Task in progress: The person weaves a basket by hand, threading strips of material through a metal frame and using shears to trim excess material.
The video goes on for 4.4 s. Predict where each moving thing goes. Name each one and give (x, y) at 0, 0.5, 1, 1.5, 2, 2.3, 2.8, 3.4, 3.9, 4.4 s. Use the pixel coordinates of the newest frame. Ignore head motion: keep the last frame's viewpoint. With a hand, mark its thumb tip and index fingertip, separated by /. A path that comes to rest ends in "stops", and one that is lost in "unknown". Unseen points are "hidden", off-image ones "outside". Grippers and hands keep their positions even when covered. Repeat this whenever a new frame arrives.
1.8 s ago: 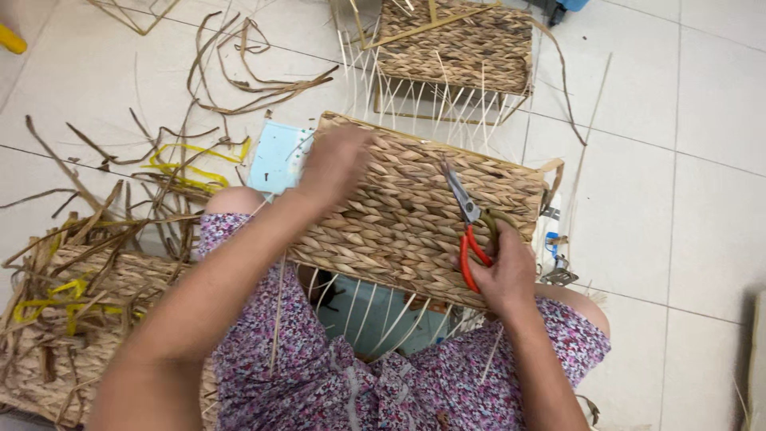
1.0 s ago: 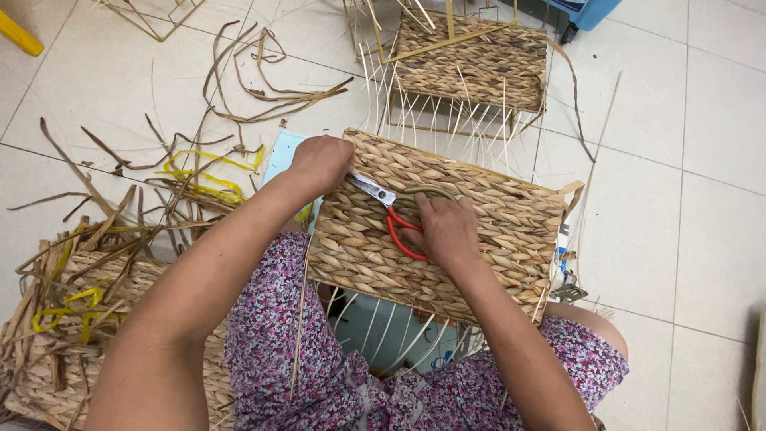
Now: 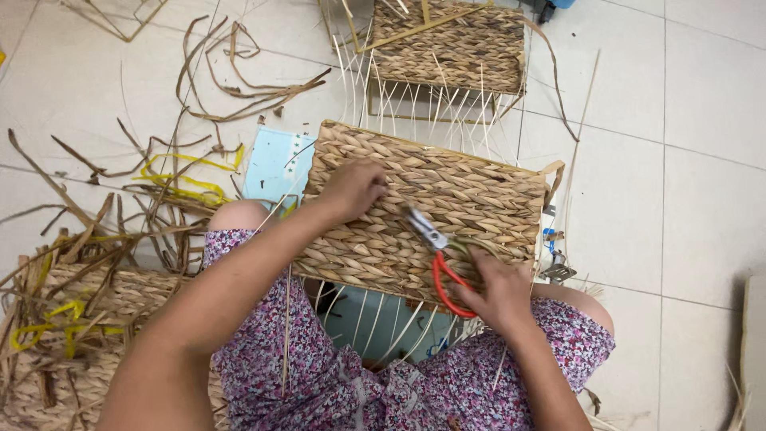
red-handled shears: (439, 243) (426, 235) (446, 259) (444, 259) (454, 284) (449, 283) (441, 280) (431, 282) (413, 276) (420, 285)
left hand: (384, 192)/(378, 188) (378, 178)/(376, 167) (404, 210)/(398, 208) (388, 206)/(388, 190) (404, 237)/(404, 227) (397, 237)/(403, 231) (397, 234)/(391, 230) (359, 234)/(361, 218) (371, 243)/(370, 240) (370, 229)/(366, 227)
right hand: (456, 288)/(473, 247) (440, 273)/(452, 245) (460, 302)/(479, 262) (457, 303)/(475, 270) (468, 331)/(489, 288) (467, 324)/(482, 288) (456, 326)/(475, 282) (443, 325)/(464, 284) (426, 315)/(444, 276) (434, 326)/(449, 289)

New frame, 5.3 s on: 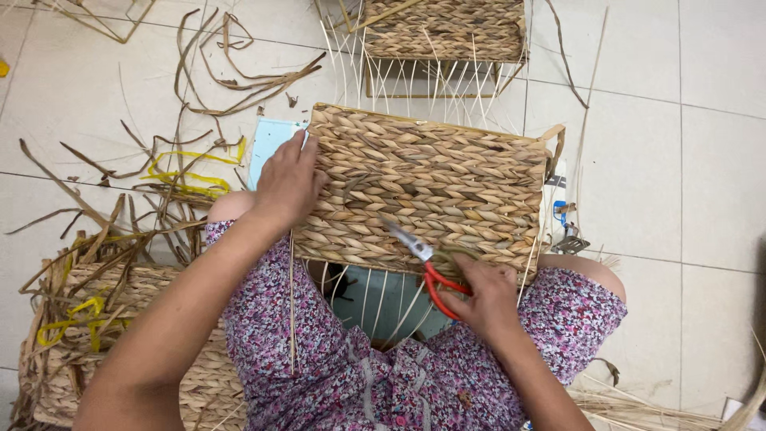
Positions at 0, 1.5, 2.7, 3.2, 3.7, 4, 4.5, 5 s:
red-handled shears: (426, 254) (496, 263) (491, 248) (527, 241) (580, 206) (572, 191) (558, 187) (556, 191)
metal basket frame with woven base: (421, 195) (419, 191) (416, 194) (423, 191) (409, 197) (405, 197) (403, 199) (410, 196)
left hand: (325, 173)/(313, 134) (431, 187)/(450, 169) (436, 203)/(444, 193) (474, 185)/(461, 190) (514, 160)/(528, 156) (512, 147)/(512, 146) (512, 148)/(506, 148) (519, 139)/(511, 139)
right hand: (441, 295)/(455, 255) (515, 304)/(532, 274) (505, 289)/(526, 260) (539, 293)/(563, 255) (599, 245)/(617, 216) (585, 227)/(608, 198) (571, 221)/(589, 196) (574, 227)/(590, 204)

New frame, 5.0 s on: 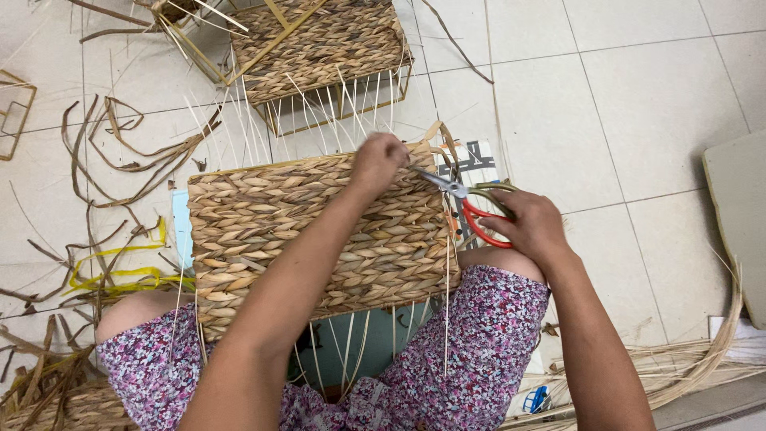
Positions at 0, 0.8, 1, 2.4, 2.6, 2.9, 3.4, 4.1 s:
metal basket frame with woven base: (323, 239) (332, 233) (334, 247) (385, 242) (376, 235) (364, 253) (346, 269) (308, 289)
left hand: (409, 152)/(403, 152) (209, 227)/(208, 232) (211, 243)/(214, 246) (224, 278)/(211, 253) (213, 277)/(217, 258) (218, 301)/(189, 268) (147, 349)/(157, 340) outside
right hand: (486, 222)/(494, 194) (529, 260)/(525, 250) (517, 230)/(511, 220) (550, 200)/(536, 198) (518, 220)/(528, 209) (526, 223)/(523, 214) (470, 269)/(486, 238) (472, 350)/(465, 342)

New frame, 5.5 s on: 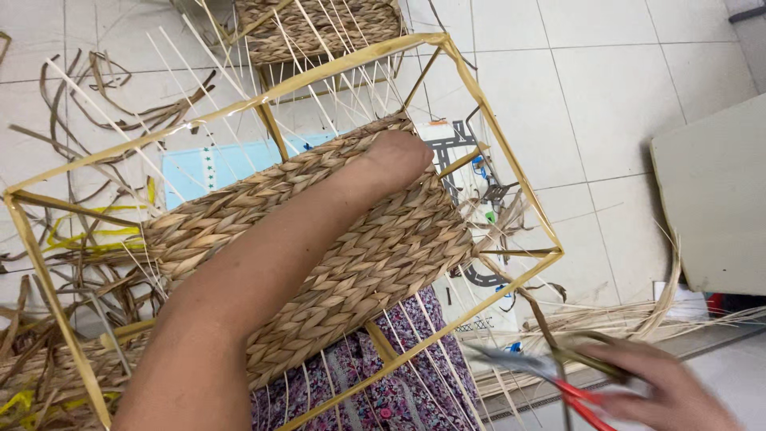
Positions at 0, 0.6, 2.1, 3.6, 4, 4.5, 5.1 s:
red-handled shears: (553, 370) (436, 240) (444, 237) (283, 255) (277, 251) (293, 276) (296, 270)
metal basket frame with woven base: (317, 245) (301, 248) (327, 249) (339, 257) (327, 252) (336, 250) (332, 247)
left hand: (410, 166)/(410, 168) (404, 167)/(406, 165) (363, 150)/(366, 147) (195, 253)/(196, 243) (199, 251)/(190, 227) (218, 296)/(223, 287) (228, 234)/(236, 220)
right hand: (600, 400)/(583, 343) (435, 294)/(470, 256) (442, 291)/(477, 255) (328, 289)/(327, 239) (323, 279)/(318, 240) (344, 301)/(327, 248) (347, 292)/(330, 256)

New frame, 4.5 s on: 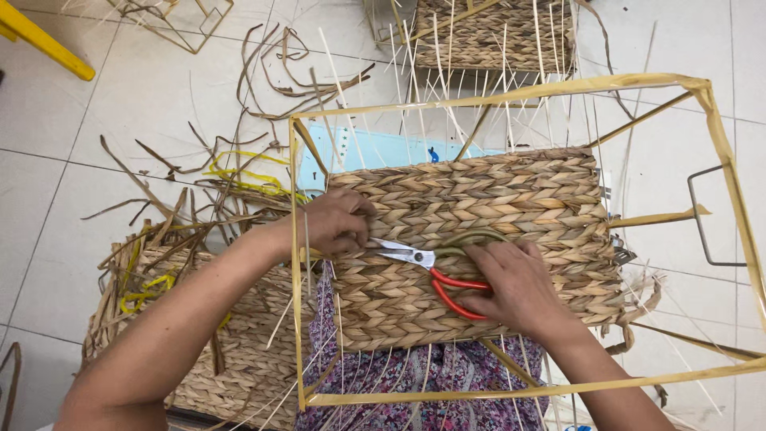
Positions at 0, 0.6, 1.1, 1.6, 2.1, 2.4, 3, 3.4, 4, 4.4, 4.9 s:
red-handled shears: (426, 259) (432, 254) (480, 230) (479, 232) (511, 294) (483, 288) (516, 259) (501, 250) (510, 304) (509, 328) (500, 333)
metal basket frame with woven base: (469, 249) (474, 245) (482, 250) (485, 246) (482, 249) (485, 247) (480, 247) (478, 241) (485, 234) stops
left hand: (351, 251)/(359, 245) (385, 201)/(394, 191) (425, 185)/(424, 183) (439, 190)/(442, 182) (436, 264)/(437, 255) (440, 266)/(433, 257) (451, 202)/(460, 197) (450, 204)/(446, 201) (447, 262)/(452, 254) (436, 316)/(438, 310) (443, 288)/(440, 282)
right hand: (466, 299)/(469, 245) (472, 292)/(471, 253) (500, 281)/(523, 237) (505, 280)/(520, 248) (542, 342)/(562, 290) (525, 331)/(529, 281) (533, 305)/(559, 262) (516, 295)/(542, 255) (547, 343)/(554, 293) (551, 367)/(547, 307) (546, 370)/(545, 327)

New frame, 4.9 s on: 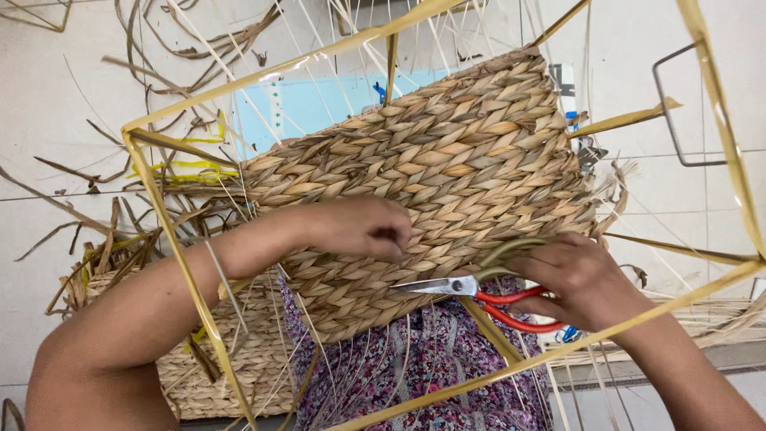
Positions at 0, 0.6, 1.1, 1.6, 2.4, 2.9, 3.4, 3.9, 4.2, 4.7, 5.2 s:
red-handled shears: (469, 286) (551, 302) hidden hidden hidden hidden hidden hidden hidden hidden hidden
metal basket frame with woven base: (416, 195) (421, 182) (419, 184) (425, 113) outside outside outside stops
left hand: (398, 257)/(394, 250) (240, 255)/(241, 252) (305, 330)/(317, 310) (298, 257)/(306, 238) (305, 10)/outside outside outside outside outside outside (167, 32)/(155, 20)
right hand: (521, 311)/(512, 269) (556, 281)/(560, 283) (546, 248)/(562, 232) (605, 133)/(618, 121) outside outside outside outside outside outside outside

